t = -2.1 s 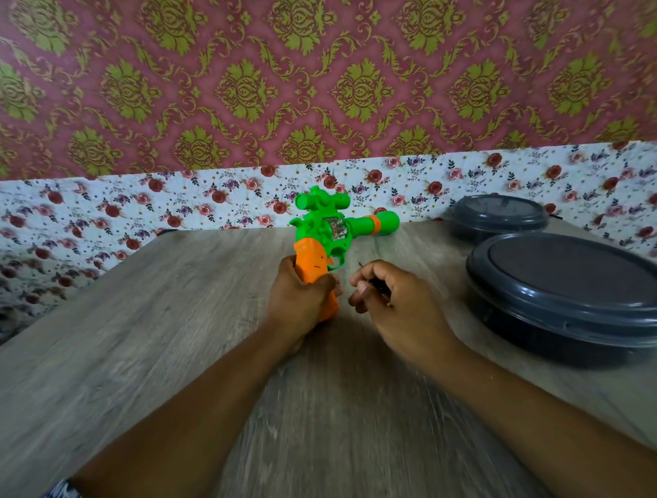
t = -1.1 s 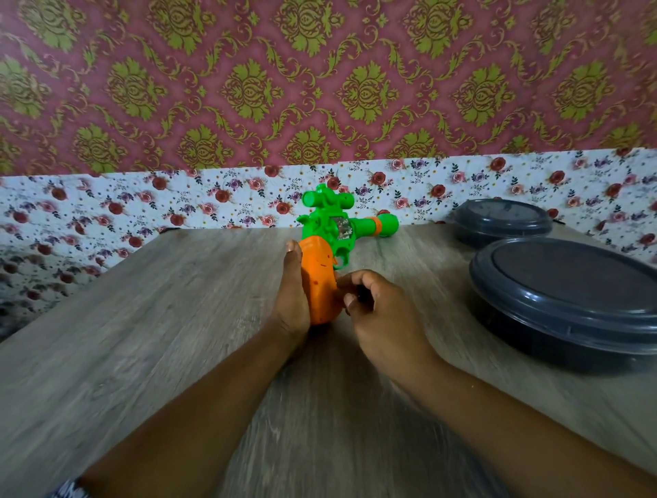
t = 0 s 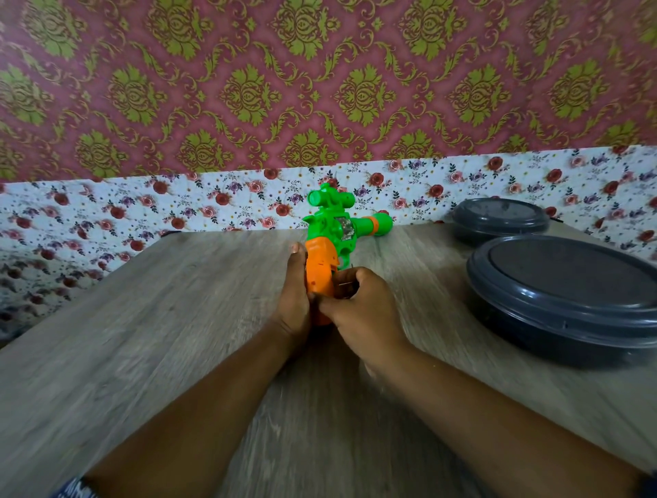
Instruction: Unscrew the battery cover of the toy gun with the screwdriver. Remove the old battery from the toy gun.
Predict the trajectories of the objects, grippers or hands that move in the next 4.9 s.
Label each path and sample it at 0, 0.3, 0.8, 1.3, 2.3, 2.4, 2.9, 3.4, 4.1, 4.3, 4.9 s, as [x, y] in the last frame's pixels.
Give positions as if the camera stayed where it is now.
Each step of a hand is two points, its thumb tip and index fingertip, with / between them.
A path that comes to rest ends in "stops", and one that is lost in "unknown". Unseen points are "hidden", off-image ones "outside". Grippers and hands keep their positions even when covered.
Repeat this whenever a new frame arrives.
small black screwdriver: [347, 284] [352, 282] [418, 280] [414, 279] [348, 254] [351, 254] [340, 264] [341, 243] [359, 215] [355, 261] [358, 270]
orange battery cover: [326, 285] [327, 284] [399, 284] [397, 297] hidden hidden hidden hidden [390, 296] stops
left hand: [300, 245]/[346, 263] [297, 243]/[346, 259] [296, 245]/[337, 259] [296, 246]/[328, 256] [306, 260]/[333, 257] [306, 259]/[334, 258] [305, 260]/[328, 259] [311, 257]/[332, 253] [310, 257]/[331, 256] [314, 258]/[334, 258] [310, 258]/[326, 253]
right hand: [308, 293]/[327, 274] [311, 294]/[326, 278] [396, 305]/[401, 271] [398, 302]/[400, 275] [334, 254]/[329, 253] [335, 254]/[329, 252] [329, 264]/[324, 258] [331, 240]/[334, 247] [348, 214]/[349, 229] [345, 267]/[333, 263] [337, 272]/[348, 272]

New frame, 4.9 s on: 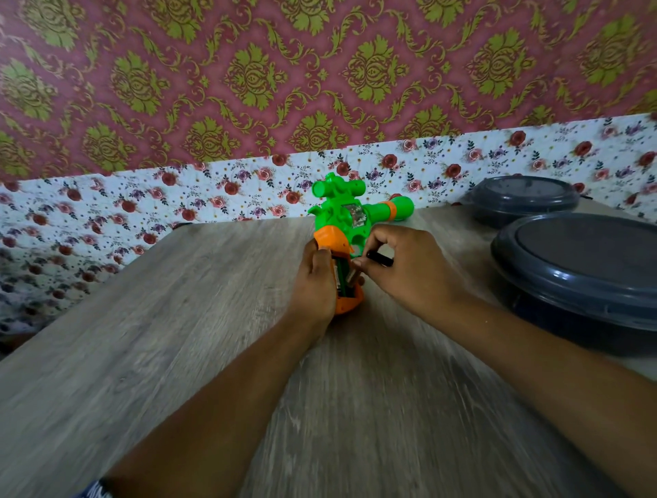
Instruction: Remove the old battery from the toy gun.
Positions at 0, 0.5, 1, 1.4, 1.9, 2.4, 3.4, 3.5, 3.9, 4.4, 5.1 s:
small black screwdriver: [374, 257] [443, 242] [439, 259] [411, 231] [360, 236] [359, 238] [378, 244] [382, 261] [419, 259] [465, 255] [457, 279]
AA battery: [352, 277] [444, 289] [449, 299] stops
AA battery: hidden hidden hidden hidden hidden hidden [394, 324] [394, 324] [388, 318] [460, 283] [458, 307]
right hand: [352, 259]/[364, 259] [440, 274]/[448, 260] [448, 270]/[451, 270] [397, 235]/[401, 250] [365, 229]/[353, 228] [355, 240]/[339, 242] [366, 226]/[361, 241] [373, 266]/[373, 276] [379, 317]/[380, 302] [446, 268]/[476, 272] [453, 282]/[474, 283]

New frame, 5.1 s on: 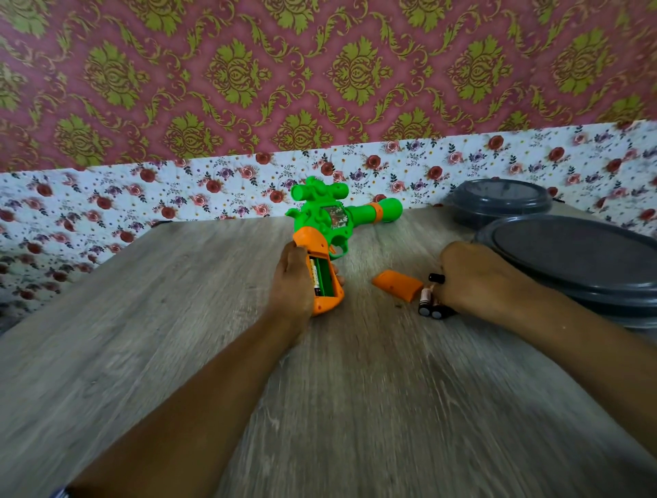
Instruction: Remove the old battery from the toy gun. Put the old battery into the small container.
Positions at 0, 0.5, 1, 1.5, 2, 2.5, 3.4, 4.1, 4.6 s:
green and orange toy gun: [325, 222] [316, 221] [323, 222] [323, 221] [328, 221] [328, 223] [324, 244] [324, 244] [334, 235]
small black screwdriver: [436, 278] [339, 224] [332, 246] [330, 256] [347, 243] [450, 269] [387, 273] [363, 338] [381, 337]
AA battery: hidden hidden hidden hidden [327, 273] [454, 305] hidden [451, 298] [451, 298]
left hand: [299, 244]/[321, 249] [306, 246]/[324, 249] [304, 242]/[325, 247] [305, 244]/[323, 242] [304, 248]/[324, 250] [318, 229]/[320, 239] [310, 269]/[308, 278] [307, 267]/[288, 252] [340, 238]/[330, 217]
right hand: [433, 282]/[452, 283] [330, 218]/[325, 226] [319, 245]/[321, 250] [324, 264]/[304, 247] [323, 256]/[326, 252] [445, 278]/[457, 276] [376, 268]/[387, 267] [357, 340]/[349, 327] [425, 261]/[430, 252]

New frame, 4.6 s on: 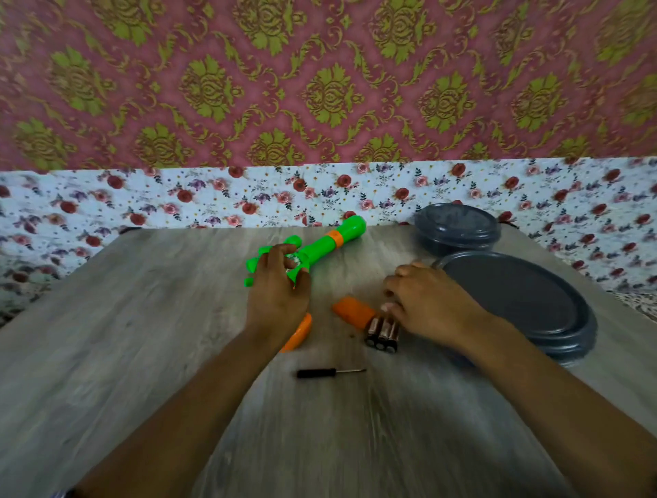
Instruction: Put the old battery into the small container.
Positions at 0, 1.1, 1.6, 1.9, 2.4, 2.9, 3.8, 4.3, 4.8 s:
green and orange toy gun: [299, 261] [286, 265] stops
small round plastic container: [456, 237] [433, 247] [389, 271] [379, 274] [380, 271] [379, 271] [391, 271] stops
small round gray lid: [457, 221] [432, 222] [395, 248] [388, 250] [387, 250] [385, 246] [407, 234] [416, 234] [416, 234]
left hand: [301, 271]/[293, 249] [422, 258]/[420, 223] [382, 295]/[339, 229] [380, 298]/[332, 239] [368, 288]/[326, 240] [373, 280]/[347, 252] [399, 299]/[349, 247] [393, 313]/[389, 268] [377, 346]/[389, 315]
right hand: [376, 299]/[382, 288] [446, 236]/[435, 228] [378, 277]/[372, 256] [374, 292]/[372, 252] [380, 290]/[397, 283] [365, 270]/[379, 254] [405, 246]/[404, 223] [396, 281]/[405, 293] [376, 347]/[373, 305]

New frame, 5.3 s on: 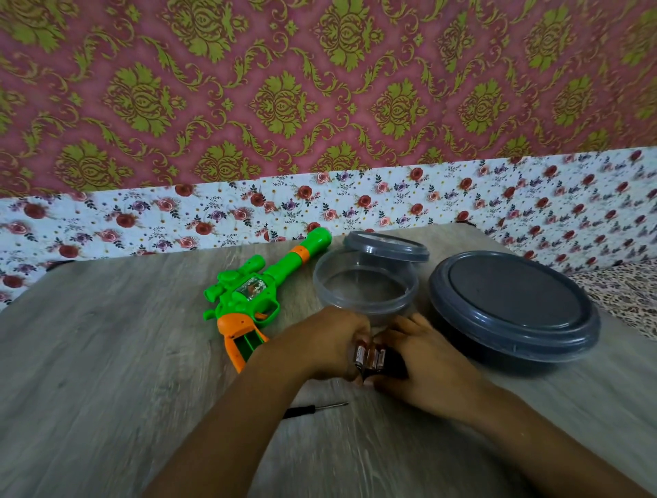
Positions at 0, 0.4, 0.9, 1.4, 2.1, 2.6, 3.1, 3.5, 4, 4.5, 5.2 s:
AA battery: [360, 357] [345, 275] [342, 286] [339, 295] hidden hidden hidden hidden hidden hidden hidden
AA battery: [372, 358] [376, 275] [374, 282] [373, 288] [373, 288] hidden hidden hidden hidden hidden hidden
AA battery: [381, 359] [384, 274] [381, 286] [378, 296] [378, 296] hidden hidden hidden hidden hidden hidden
small round gray lid: [386, 245] [386, 245] [386, 245] [384, 239] [373, 246] [371, 268] [363, 271] stops
left hand: [361, 372]/[370, 340] [349, 290]/[353, 264] [358, 281]/[359, 278] [360, 255]/[377, 227] [352, 264]/[367, 246] [347, 293]/[359, 256] [339, 296]/[364, 260] [365, 288]/[356, 253] [339, 243]/[327, 259] [335, 247]/[329, 262] [335, 255]/[316, 264]
right hand: [359, 379]/[355, 333] [367, 283]/[381, 282] [370, 280]/[373, 274] [406, 249]/[397, 234] [395, 264]/[383, 241] [388, 300]/[384, 229] [388, 298]/[376, 256] [385, 295]/[375, 263] [360, 243]/[375, 239] [357, 245]/[371, 239] [359, 271]/[377, 273]

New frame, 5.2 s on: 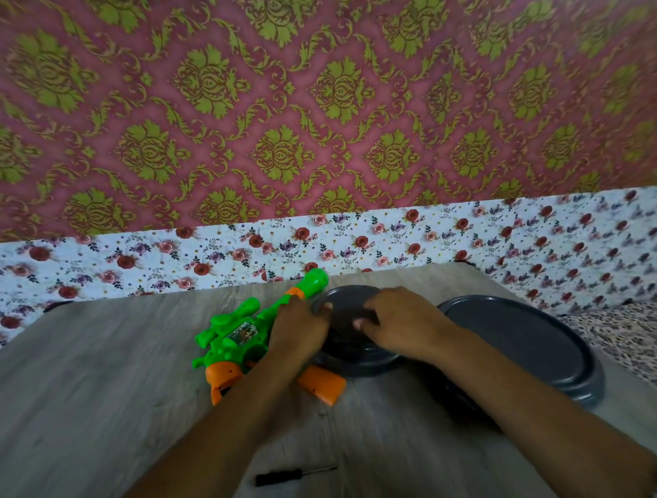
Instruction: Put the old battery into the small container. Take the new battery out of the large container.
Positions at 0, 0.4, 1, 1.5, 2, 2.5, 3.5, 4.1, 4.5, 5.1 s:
small round plastic container: [356, 344] [370, 326] [408, 287] stops
small round gray lid: [354, 318] [370, 302] [408, 267] stops
large round plastic container: [511, 372] [511, 372] [511, 372] [518, 382] [519, 393] [494, 413] [487, 404] [487, 398] [485, 392] [487, 400]
large round gray lid: [516, 343] [516, 343] [516, 343] [516, 348] [518, 354] [494, 378] [490, 371] [506, 337] [501, 327] [517, 324]
left hand: [329, 300]/[311, 308] [351, 311]/[341, 300] [398, 302]/[391, 280] [451, 363]/[413, 323] [470, 430]/[416, 354] [512, 462]/[392, 346] [487, 442]/[383, 341] [497, 458]/[401, 344] [497, 460]/[399, 346] [449, 373]/[465, 372]
right hand: [352, 318]/[370, 320] [388, 330]/[382, 318] [442, 284]/[425, 278] [470, 303]/[467, 307] [480, 349]/[485, 327] [433, 405]/[446, 347] [436, 403]/[464, 384] [477, 342]/[481, 304] [470, 342]/[477, 314] [505, 425]/[485, 418]

